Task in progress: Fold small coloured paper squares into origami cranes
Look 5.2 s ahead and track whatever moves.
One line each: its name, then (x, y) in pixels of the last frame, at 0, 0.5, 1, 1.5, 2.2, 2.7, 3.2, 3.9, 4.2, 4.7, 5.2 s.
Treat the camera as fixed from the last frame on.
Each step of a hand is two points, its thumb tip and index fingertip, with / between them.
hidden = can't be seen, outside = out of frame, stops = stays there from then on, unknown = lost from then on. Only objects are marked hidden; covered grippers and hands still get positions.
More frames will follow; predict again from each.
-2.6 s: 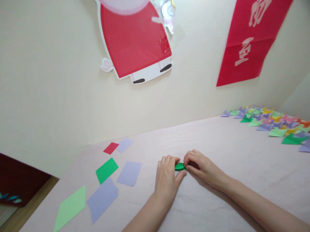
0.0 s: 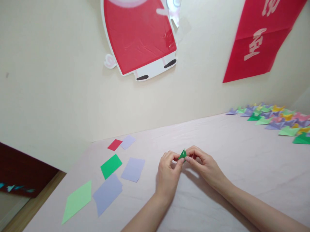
green origami crane: (183, 155) (184, 158) (183, 159) (184, 160) (183, 160) (180, 158) (175, 156) (175, 155) (175, 154) (183, 158) (186, 160)
left hand: (183, 159)/(183, 163) (184, 160)/(184, 166) (185, 161)/(184, 165) (185, 161)/(184, 164) (184, 160)/(183, 164) (182, 159)/(182, 162) (176, 154)/(176, 158) (176, 154)/(176, 158) (176, 155)/(176, 156) (182, 158)/(181, 162) (183, 158)/(182, 159)
right hand: (186, 158)/(186, 159) (186, 157)/(185, 160) (186, 157)/(187, 160) (186, 157)/(186, 161) (185, 158)/(186, 161) (184, 159)/(187, 164) (189, 163)/(181, 165) (191, 164)/(184, 170) (191, 162)/(183, 165) (184, 159)/(185, 161) (185, 157)/(188, 162)

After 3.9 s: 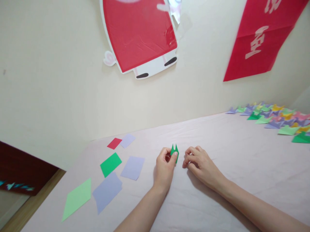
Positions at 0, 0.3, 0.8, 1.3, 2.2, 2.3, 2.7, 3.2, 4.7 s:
green origami crane: (174, 153) (174, 153) (182, 156) (185, 159) (186, 159) (187, 159) (187, 159) (187, 154) (186, 156)
left hand: (176, 153)/(176, 156) (176, 153)/(176, 154) (182, 156)/(181, 161) (182, 156)/(182, 157) (183, 156)/(183, 158) (185, 157)/(185, 160) (184, 158)/(184, 164) (183, 158)/(183, 160) (180, 158)/(182, 159)
right hand: (191, 163)/(183, 168) (191, 161)/(183, 163) (183, 158)/(185, 159) (185, 156)/(187, 160) (185, 155)/(187, 160) (186, 155)/(188, 160) (185, 154)/(188, 159) (185, 155)/(187, 158) (186, 156)/(185, 160)

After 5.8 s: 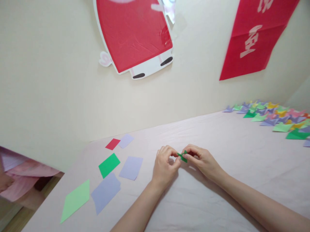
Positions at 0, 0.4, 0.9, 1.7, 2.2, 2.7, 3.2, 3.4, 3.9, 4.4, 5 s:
green origami crane: (183, 157) (184, 157) (186, 154) (183, 157) (183, 151) (187, 151) (189, 154) (189, 155) (189, 152) (192, 152) (193, 152)
left hand: (178, 158)/(178, 160) (178, 158)/(178, 161) (183, 158)/(181, 162) (181, 154)/(180, 160) (185, 157)/(187, 164) (183, 155)/(180, 148) (183, 153)/(184, 153) (183, 153)/(184, 153) (182, 151)/(182, 156) (183, 151)/(184, 154) (186, 154)/(183, 155)
right hand: (183, 155)/(185, 159) (183, 157)/(188, 161) (183, 155)/(187, 160) (182, 153)/(187, 160) (184, 151)/(190, 159) (187, 149)/(188, 152) (186, 150)/(186, 151) (186, 150)/(186, 151) (185, 152)/(185, 156) (187, 151)/(185, 154) (188, 152)/(185, 154)

